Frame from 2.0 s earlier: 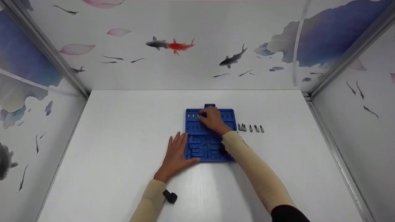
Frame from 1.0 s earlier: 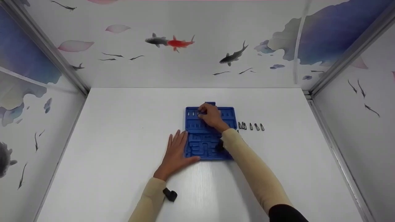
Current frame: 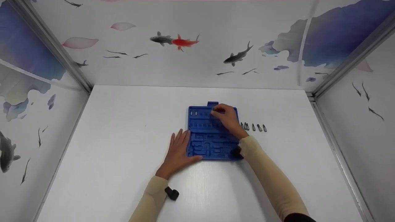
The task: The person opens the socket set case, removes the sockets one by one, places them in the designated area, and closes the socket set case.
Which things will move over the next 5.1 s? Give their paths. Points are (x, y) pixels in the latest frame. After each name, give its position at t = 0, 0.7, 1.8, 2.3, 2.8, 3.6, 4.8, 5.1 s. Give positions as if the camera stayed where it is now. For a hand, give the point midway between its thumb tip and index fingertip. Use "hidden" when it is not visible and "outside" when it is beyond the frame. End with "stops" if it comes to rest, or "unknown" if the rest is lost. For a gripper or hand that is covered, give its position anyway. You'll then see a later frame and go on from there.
small metal bit socket: (212, 111) (242, 126) (247, 134) stops
right hand: (215, 112) (245, 127) (250, 137) (250, 136) (252, 131) (228, 124) (205, 118) (202, 115)

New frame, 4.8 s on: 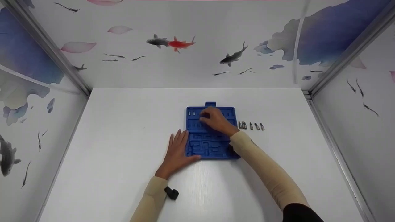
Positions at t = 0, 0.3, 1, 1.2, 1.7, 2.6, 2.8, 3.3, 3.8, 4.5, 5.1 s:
small metal bit socket: (194, 113) (194, 113) (194, 113) (194, 113) (194, 114) (194, 114) (194, 114) (201, 113) (228, 125) (246, 136) (247, 136)
right hand: (203, 118) (200, 116) (198, 114) (198, 114) (198, 113) (197, 114) (196, 113) (204, 114) (231, 127) (248, 138) (250, 137)

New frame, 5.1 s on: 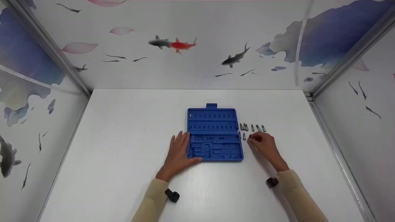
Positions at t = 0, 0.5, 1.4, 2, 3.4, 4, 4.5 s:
right hand: (251, 139) (251, 138) (253, 131) (235, 128) (207, 119) (198, 116) (195, 115)

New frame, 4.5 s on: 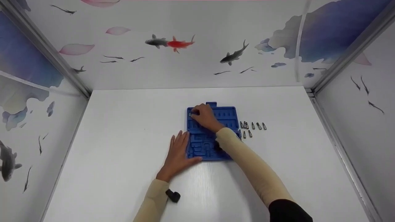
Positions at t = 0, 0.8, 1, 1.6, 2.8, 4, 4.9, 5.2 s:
small metal bit socket: (190, 114) (190, 114) (190, 115) (190, 114) (202, 114) (245, 134) (257, 136) (256, 135)
right hand: (195, 114) (194, 114) (194, 114) (194, 115) (205, 116) (247, 135) (259, 138) (259, 137)

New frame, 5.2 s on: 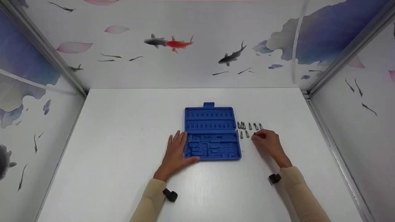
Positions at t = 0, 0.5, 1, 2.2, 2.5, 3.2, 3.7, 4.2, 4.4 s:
right hand: (256, 137) (255, 137) (255, 136) (255, 132) (250, 128) (239, 119) (235, 113) stops

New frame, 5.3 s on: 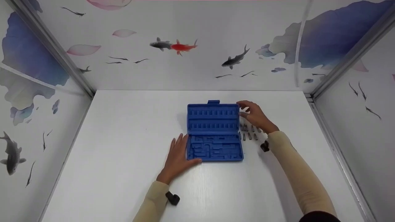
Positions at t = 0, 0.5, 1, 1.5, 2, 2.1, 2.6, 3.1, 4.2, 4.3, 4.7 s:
blue plastic socket set case: (214, 133) (214, 133) (215, 135) (215, 138) (215, 140) (215, 141) (216, 144) stops
right hand: (240, 109) (243, 110) (245, 114) (246, 119) (247, 124) (247, 126) (247, 134) (246, 141) (246, 145) stops

